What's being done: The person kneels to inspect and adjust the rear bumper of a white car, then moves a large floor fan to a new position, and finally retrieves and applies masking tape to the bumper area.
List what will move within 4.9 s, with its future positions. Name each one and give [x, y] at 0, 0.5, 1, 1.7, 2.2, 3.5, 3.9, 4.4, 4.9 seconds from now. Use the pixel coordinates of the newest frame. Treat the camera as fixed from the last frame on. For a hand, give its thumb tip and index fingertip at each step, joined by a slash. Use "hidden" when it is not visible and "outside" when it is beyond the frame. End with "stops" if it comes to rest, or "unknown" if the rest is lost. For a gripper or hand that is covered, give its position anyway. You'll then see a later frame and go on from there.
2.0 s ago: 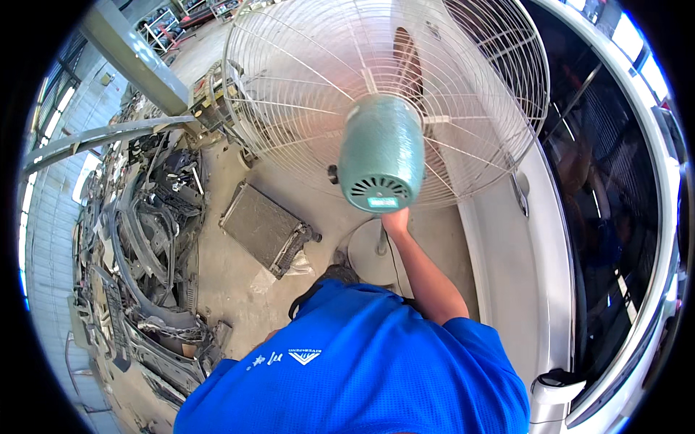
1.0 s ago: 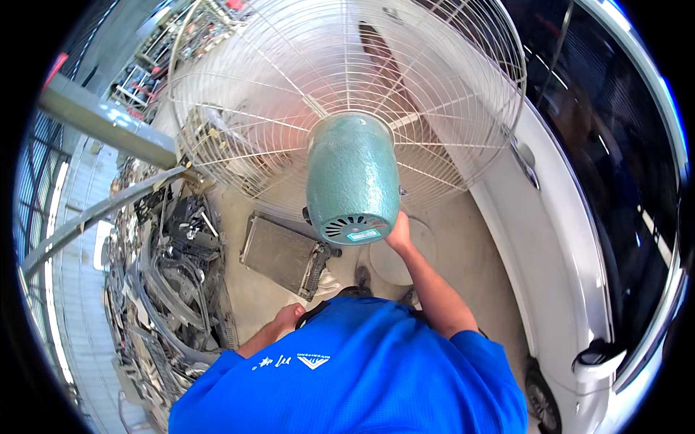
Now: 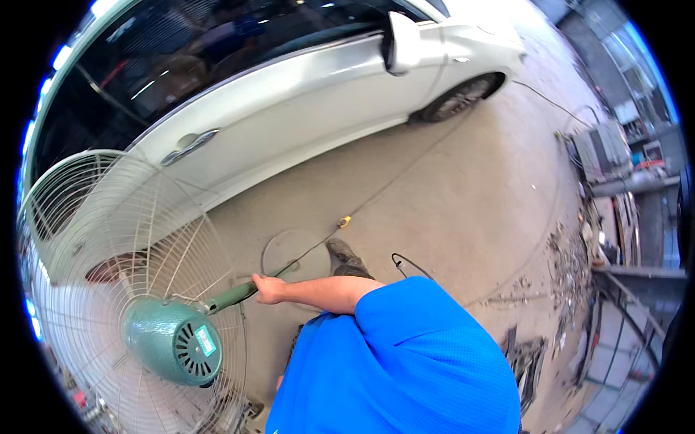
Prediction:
green pedestal fan: [163, 325] [178, 322] stops
power cord with yellow socket: [344, 221] [344, 221] [340, 223] [375, 216] [335, 259] [308, 297] [305, 312] [283, 344] [265, 379]
left hand: [288, 369]/[292, 371] [291, 390]/[292, 390] [314, 415]/[315, 415] [306, 400]/[306, 402] [297, 372]/[296, 371] [263, 335]/[263, 347] [258, 390]/[257, 403] [232, 415]/[232, 428] [262, 420]/[262, 414]
right hand: [260, 298]/[257, 285] [316, 297]/[317, 300] [299, 249]/[296, 254] [375, 215]/[374, 218] [289, 338]/[294, 339] [328, 309]/[326, 309] [382, 270]/[382, 271] [345, 256]/[343, 263] [278, 328]/[283, 326]

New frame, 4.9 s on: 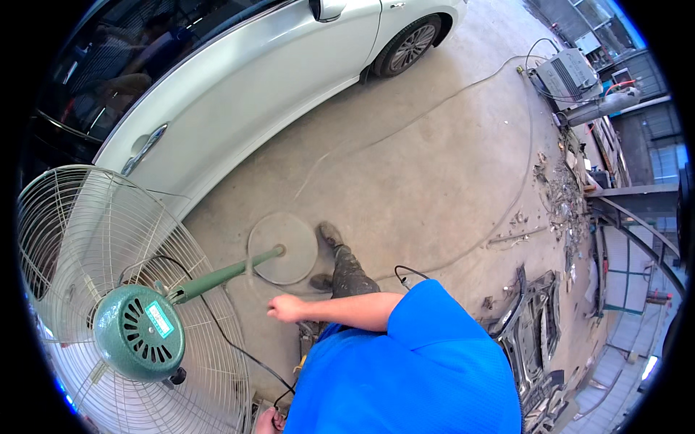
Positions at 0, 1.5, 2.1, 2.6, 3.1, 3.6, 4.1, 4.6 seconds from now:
power cord with yellow socket: [271, 374] [297, 232] [303, 227] [303, 263] [349, 209] [295, 178] [252, 276] [252, 276]
left hand: [278, 419]/[277, 413] [352, 245]/[345, 259] [352, 222]/[348, 236] [310, 278]/[317, 292] [363, 215]/[367, 230] [246, 189]/[252, 186] [267, 211]/[263, 213] [394, 244]/[390, 242]
right hand: [270, 314]/[275, 311] [458, 287]/[455, 287] [454, 272]/[449, 273] [445, 251]/[439, 250] [411, 185]/[405, 187] [381, 142]/[382, 145] [346, 104]/[347, 108] [342, 124]/[343, 125]

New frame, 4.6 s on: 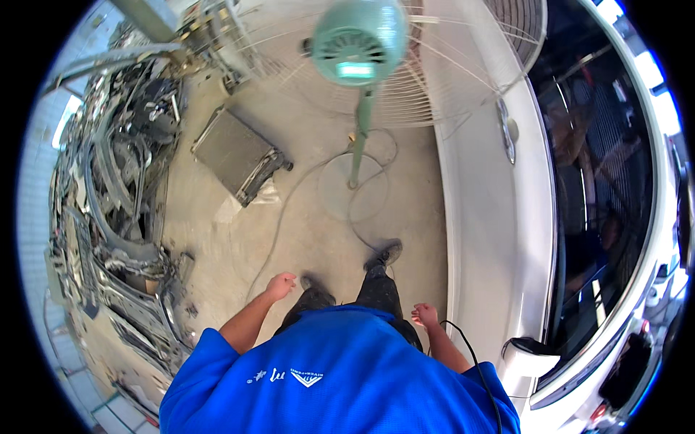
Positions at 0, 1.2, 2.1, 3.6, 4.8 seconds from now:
left hand: [290, 280]/[295, 278] [227, 278]/[230, 276] [200, 242]/[200, 239] [214, 48]/[216, 50] [261, 13]/[263, 14]
right hand: [416, 304]/[414, 305] [325, 224]/[325, 230] [242, 147]/[246, 151] [296, 60]/[295, 63] [352, 14]/[352, 17]

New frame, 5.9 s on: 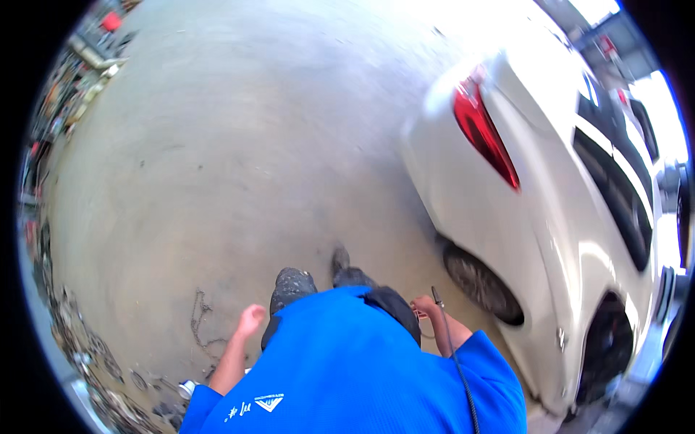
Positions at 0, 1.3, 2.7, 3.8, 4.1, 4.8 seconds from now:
left hand: [256, 312]/[258, 307] [182, 127]/[183, 131] [116, 94]/[118, 95] [90, 99]/[91, 100] [74, 106]/[75, 106] [75, 106]/[75, 108]
right hand: [413, 305]/[412, 308] [267, 32]/[267, 33] [131, 40]/[131, 39] [98, 64]/[99, 64] [110, 53]/[110, 53] [64, 88]/[65, 87]

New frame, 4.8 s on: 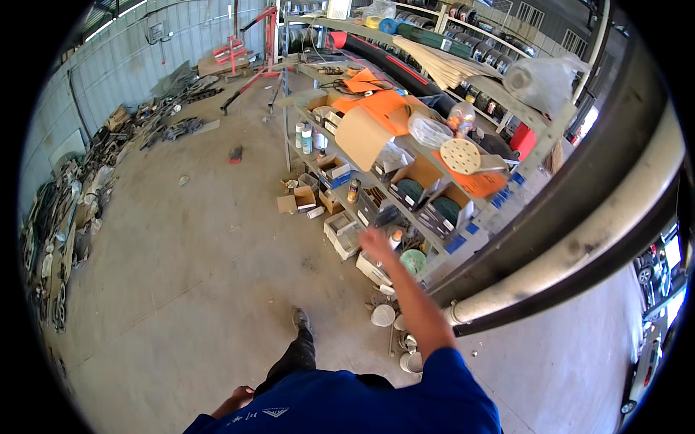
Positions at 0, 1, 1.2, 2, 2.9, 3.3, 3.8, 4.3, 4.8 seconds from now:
clear plastic bag with tape: [378, 15] [378, 15] [381, 9] [388, 10] [391, 10] [385, 11] stops
left hand: [257, 393]/[255, 395] [310, 199]/[311, 200] [330, 195]/[333, 206] [300, 194]/[310, 200] [249, 190]/[249, 192] [238, 182]/[238, 185] [238, 190]/[240, 191] [237, 190]/[239, 191] [239, 184]/[241, 186]
right hand: [360, 239]/[363, 241] [404, 6]/[404, 4] [397, 13]/[401, 13] [402, 16]/[407, 18] [409, 13]/[413, 15] [398, 19]/[406, 21] [393, 21]/[404, 25] [395, 20]/[409, 24] [391, 18]/[403, 21]

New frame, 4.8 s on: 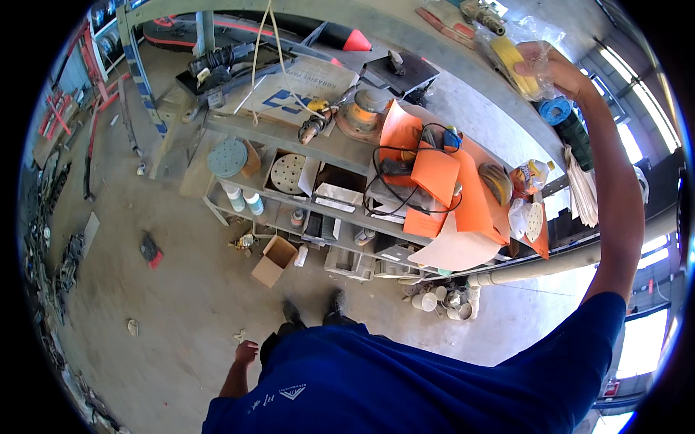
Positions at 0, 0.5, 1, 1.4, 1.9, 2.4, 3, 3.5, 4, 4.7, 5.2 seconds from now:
clear plastic bag with tape: [527, 60] [573, 37] [381, 260] [375, 311] [390, 357] [434, 395] [451, 364] [567, 61] [518, 27] hidden hidden
yellow masking tape roll: hidden hidden hidden hidden hidden hidden [468, 380] [461, 370] [460, 410] [493, 413] outside
left hand: [253, 347]/[257, 346] [251, 338]/[253, 337] [332, 288]/[327, 254] [357, 321]/[357, 317] [387, 371]/[382, 359] [433, 413]/[428, 398] [444, 375]/[440, 359] [560, 45]/[537, 12] [508, 19]/[514, 2] [474, 392]/[469, 386] outside
right hand: [517, 66]/[511, 57] [558, 42]/[554, 39] [382, 287]/[378, 268] [359, 327]/[361, 320] [383, 374]/[383, 363] [432, 414]/[433, 407] [462, 395]/[461, 387] [459, 379]/[459, 375] [457, 416]/[458, 413] [494, 416]/[490, 414] outside

